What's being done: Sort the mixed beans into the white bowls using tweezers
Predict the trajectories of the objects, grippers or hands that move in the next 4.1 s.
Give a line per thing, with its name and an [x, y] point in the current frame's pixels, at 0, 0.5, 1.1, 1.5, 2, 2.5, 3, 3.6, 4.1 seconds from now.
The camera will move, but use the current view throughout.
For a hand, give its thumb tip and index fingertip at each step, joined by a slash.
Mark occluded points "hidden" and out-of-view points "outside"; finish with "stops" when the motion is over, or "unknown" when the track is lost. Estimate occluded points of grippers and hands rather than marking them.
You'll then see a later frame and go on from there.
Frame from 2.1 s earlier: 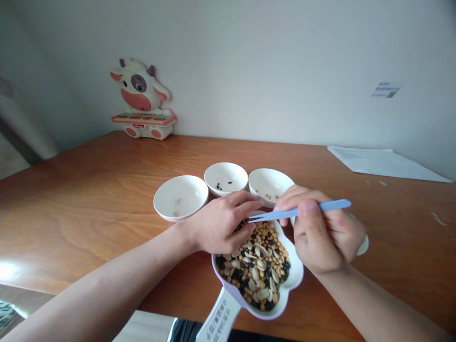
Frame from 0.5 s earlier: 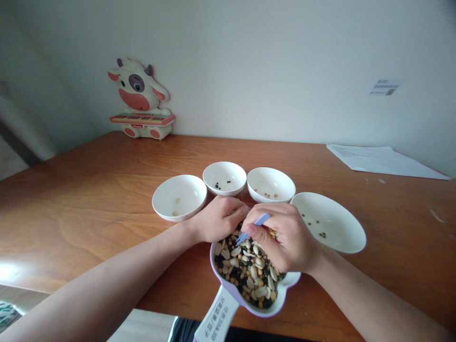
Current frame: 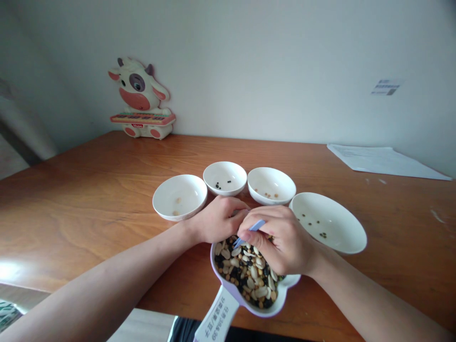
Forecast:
light blue plastic tweezers: [249, 233] [254, 232] [260, 243] [262, 242] [269, 182] [264, 183] [268, 185] [260, 219] [243, 235]
black bean: hidden hidden hidden [245, 269] [239, 183] [237, 182] hidden hidden hidden
left hand: [249, 214]/[251, 226] [249, 215]/[252, 226] [252, 215]/[254, 226] [252, 215]/[250, 228] [250, 214]/[250, 225] [248, 215]/[249, 227] [251, 214]/[257, 223] [249, 217]/[250, 228] [245, 226]/[250, 230]
right hand: [243, 233]/[247, 246] [248, 231]/[251, 246] [253, 241]/[258, 257] [257, 236]/[260, 253] [270, 178]/[258, 183] [260, 180]/[253, 180] [263, 183]/[255, 187] [256, 211]/[258, 230] [240, 233]/[243, 243]

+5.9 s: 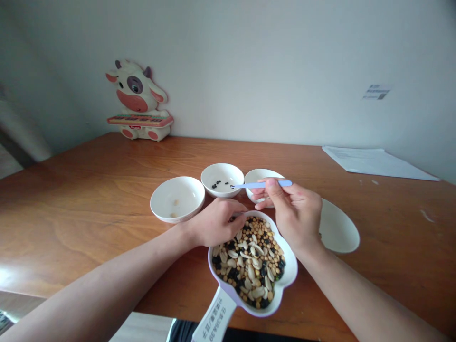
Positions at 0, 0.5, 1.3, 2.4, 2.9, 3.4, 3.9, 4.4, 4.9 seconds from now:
light blue plastic tweezers: [262, 184] [257, 186] [254, 226] [251, 229] [262, 203] [260, 183] [257, 183] [279, 200] [257, 227]
black bean: hidden hidden hidden [246, 253] [237, 226] [233, 187] hidden hidden hidden
right hand: [266, 181]/[256, 183] [258, 186]/[250, 185] [251, 215]/[255, 234] [248, 217]/[254, 238] [267, 187]/[261, 203] [265, 176]/[253, 183] [261, 180]/[251, 182] [287, 187]/[272, 201] [255, 215]/[254, 232]

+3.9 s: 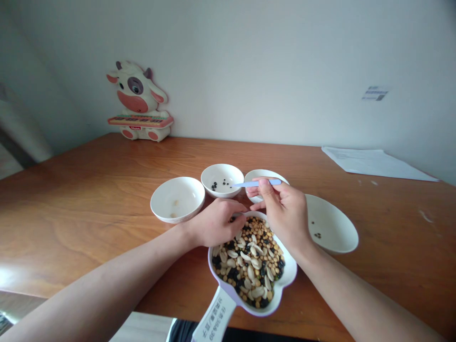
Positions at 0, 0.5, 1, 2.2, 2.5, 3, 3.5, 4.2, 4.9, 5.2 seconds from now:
light blue plastic tweezers: [256, 183] [279, 200] [257, 227] [257, 249] [257, 240] [250, 224] [257, 204] [259, 183] [273, 199] [265, 219]
black bean: hidden hidden hidden hidden hidden [239, 255] [233, 228] [234, 187] hidden hidden
left hand: [245, 218]/[251, 225] [248, 219]/[251, 226] [247, 218]/[243, 230] [245, 224]/[250, 228] [245, 221]/[245, 230] [246, 219]/[244, 230] [247, 220]/[250, 231] [245, 218]/[251, 224] unknown
right hand: [261, 181]/[251, 182] [286, 188]/[271, 201] [255, 215]/[254, 232] [244, 238]/[264, 254] [249, 226]/[258, 246] [247, 213]/[249, 228] [263, 191]/[256, 205] [261, 178]/[252, 183] [277, 187]/[266, 198] [263, 206]/[264, 226]

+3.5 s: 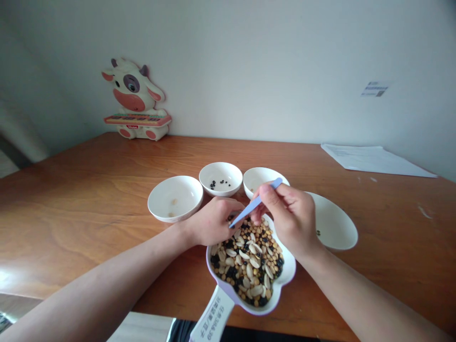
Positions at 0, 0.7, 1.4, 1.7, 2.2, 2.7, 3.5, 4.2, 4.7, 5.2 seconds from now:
light blue plastic tweezers: [255, 202] [257, 181] [271, 197] [262, 217] [255, 228] [254, 231] [245, 238] [282, 256] [273, 251] [271, 253]
black bean: [230, 227] [231, 185] hidden hidden hidden hidden hidden hidden hidden hidden
right hand: [261, 189]/[254, 203] [259, 176]/[250, 181] [275, 185]/[264, 195] [261, 205]/[262, 224] [252, 214]/[254, 232] [253, 219]/[255, 237] [242, 236]/[250, 250] [281, 260]/[268, 259] [278, 254]/[267, 259] [274, 256]/[265, 262]

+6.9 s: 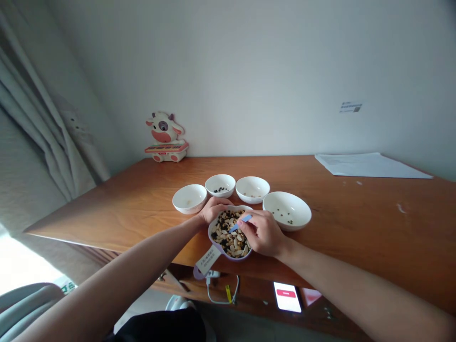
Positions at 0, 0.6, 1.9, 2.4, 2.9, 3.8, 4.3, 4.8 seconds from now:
light blue plastic tweezers: [241, 223] [241, 216] [238, 219] [240, 210] [242, 201] [237, 204] [235, 205] [235, 209]
right hand: [239, 223]/[240, 231] [242, 216]/[240, 224] [238, 215]/[231, 219] unknown

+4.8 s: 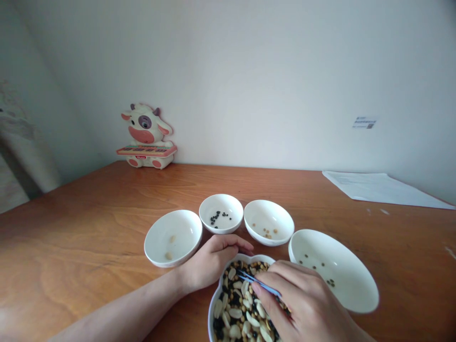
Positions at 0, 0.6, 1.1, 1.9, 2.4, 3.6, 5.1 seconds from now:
light blue plastic tweezers: [259, 284] [260, 283] [260, 283] [266, 250] [251, 234] [271, 236] [264, 282]
left hand: [242, 250]/[255, 252] [243, 251]/[255, 256] [243, 252]/[255, 257] [243, 252]/[257, 257] [243, 250]/[258, 257] [233, 252]/[234, 244] [243, 256]/[256, 259]
right hand: [265, 282]/[255, 293] [264, 278]/[254, 287] [262, 279]/[253, 286] [269, 253]/[262, 259] [251, 235]/[242, 237] [273, 237]/[267, 244] [266, 276]/[269, 300]

